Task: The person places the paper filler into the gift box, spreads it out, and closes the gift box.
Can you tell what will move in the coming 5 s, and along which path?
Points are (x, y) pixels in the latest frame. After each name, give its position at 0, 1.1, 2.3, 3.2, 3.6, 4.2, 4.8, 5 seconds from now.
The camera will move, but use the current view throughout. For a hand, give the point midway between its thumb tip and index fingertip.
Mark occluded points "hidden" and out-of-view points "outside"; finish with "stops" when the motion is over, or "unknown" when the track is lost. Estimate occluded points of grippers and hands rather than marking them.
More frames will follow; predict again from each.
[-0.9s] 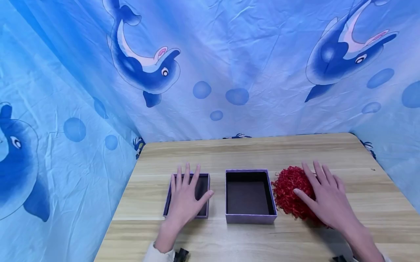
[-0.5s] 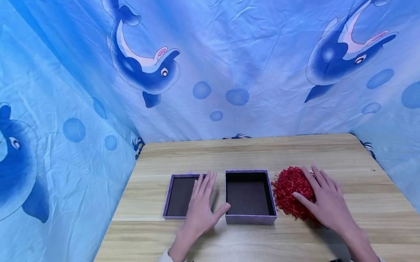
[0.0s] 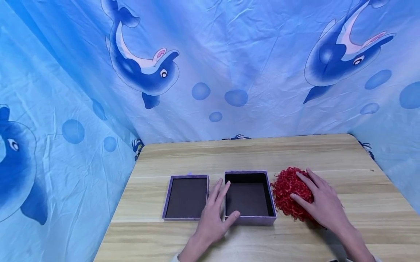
red shredded paper filler clump: (294, 188) (295, 189) (297, 186) (302, 186) (308, 181) (316, 172) (318, 166) (319, 163)
left hand: (231, 198) (220, 200) stops
right hand: (292, 184) (300, 191) (296, 183) (304, 182) (310, 177) (318, 168) (323, 162) (325, 159)

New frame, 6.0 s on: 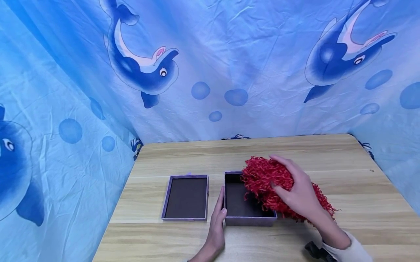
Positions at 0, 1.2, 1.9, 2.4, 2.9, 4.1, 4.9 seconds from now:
red shredded paper filler clump: (268, 178) (261, 194) (253, 191) (253, 191) (253, 196) stops
right hand: (270, 171) (258, 189) (234, 193) (233, 191) (243, 189) (286, 181) (305, 176)

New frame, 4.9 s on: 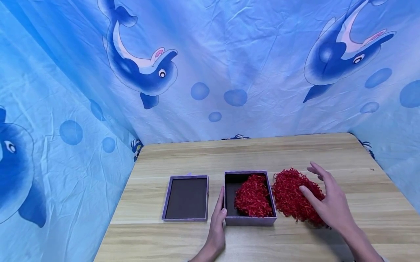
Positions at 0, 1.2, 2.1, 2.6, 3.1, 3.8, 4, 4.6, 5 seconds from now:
red shredded paper filler clump: (298, 196) (298, 196) (294, 194) (294, 195) (294, 195) (300, 188) (301, 185) (296, 180) (276, 184)
right hand: (305, 175) (301, 183) (292, 190) (293, 190) (296, 188) (309, 180) (311, 178) (309, 172) (285, 176)

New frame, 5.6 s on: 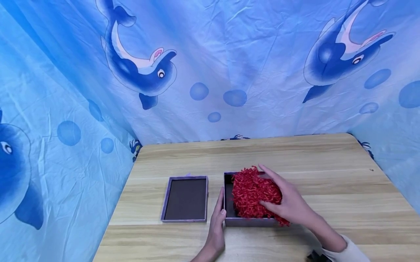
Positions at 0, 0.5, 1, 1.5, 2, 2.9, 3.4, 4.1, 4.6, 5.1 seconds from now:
red shredded paper filler clump: (257, 194) (248, 196) (248, 196) (254, 197) (255, 196) (244, 193) (242, 194) (243, 196) (247, 194) (247, 194)
right hand: (258, 185) (244, 189) (242, 191) (270, 183) (275, 190) (249, 181) (245, 181) (247, 176) (234, 181) (237, 180)

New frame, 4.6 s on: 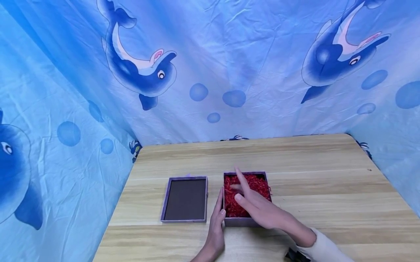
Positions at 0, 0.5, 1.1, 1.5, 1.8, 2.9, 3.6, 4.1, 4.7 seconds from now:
right hand: (234, 181) (236, 181) (239, 182) (229, 194) (235, 189) (241, 183) (236, 182) (238, 177) (228, 188)

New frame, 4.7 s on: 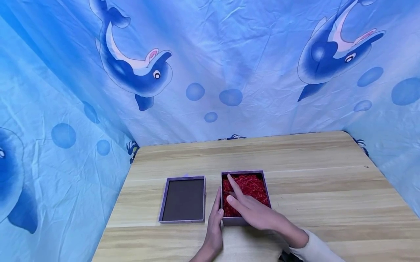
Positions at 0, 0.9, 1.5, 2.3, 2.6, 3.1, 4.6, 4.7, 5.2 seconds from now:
left hand: (217, 200) (217, 200) (215, 200) (177, 186) (156, 181) (142, 182) (147, 188) stops
right hand: (226, 187) (245, 173) (266, 175) (252, 183) (235, 192) (205, 216) (194, 206) stops

